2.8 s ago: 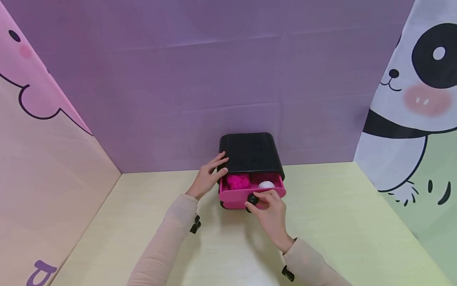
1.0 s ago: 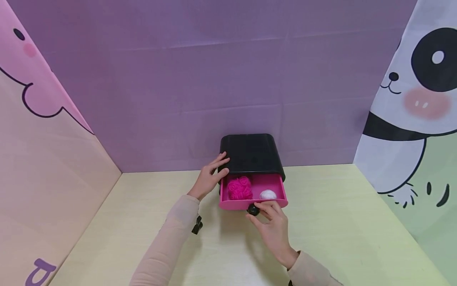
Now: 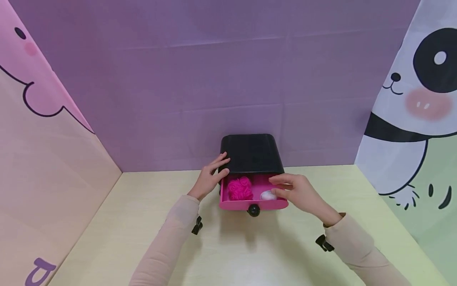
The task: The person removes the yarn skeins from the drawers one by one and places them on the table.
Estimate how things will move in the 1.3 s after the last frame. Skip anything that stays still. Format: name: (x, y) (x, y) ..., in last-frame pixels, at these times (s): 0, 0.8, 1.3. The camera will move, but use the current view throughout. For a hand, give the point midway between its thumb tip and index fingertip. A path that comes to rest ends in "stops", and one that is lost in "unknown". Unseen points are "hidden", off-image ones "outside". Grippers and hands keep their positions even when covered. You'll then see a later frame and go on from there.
right hand: (263, 186) (254, 192) (250, 193)

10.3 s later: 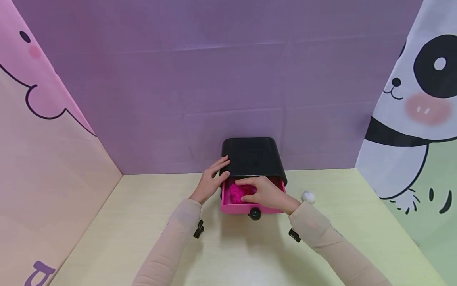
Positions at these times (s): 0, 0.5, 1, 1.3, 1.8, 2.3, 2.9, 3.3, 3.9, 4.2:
hot pink yarn skein: (241, 193) (241, 193) (241, 193) (240, 193) (241, 192) (243, 188) (249, 183) (259, 180) (282, 173) (291, 174)
right hand: (232, 190) (233, 192) (233, 193) (233, 191) (234, 190) (236, 186) (241, 182) (251, 179) (274, 172) (283, 173)

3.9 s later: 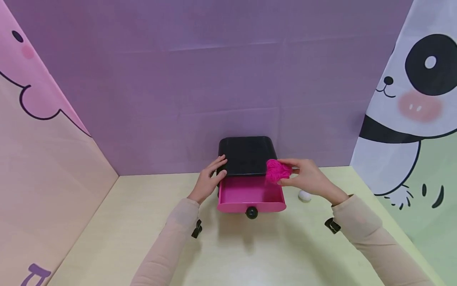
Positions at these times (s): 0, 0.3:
hot pink yarn skein: (278, 172) (287, 172)

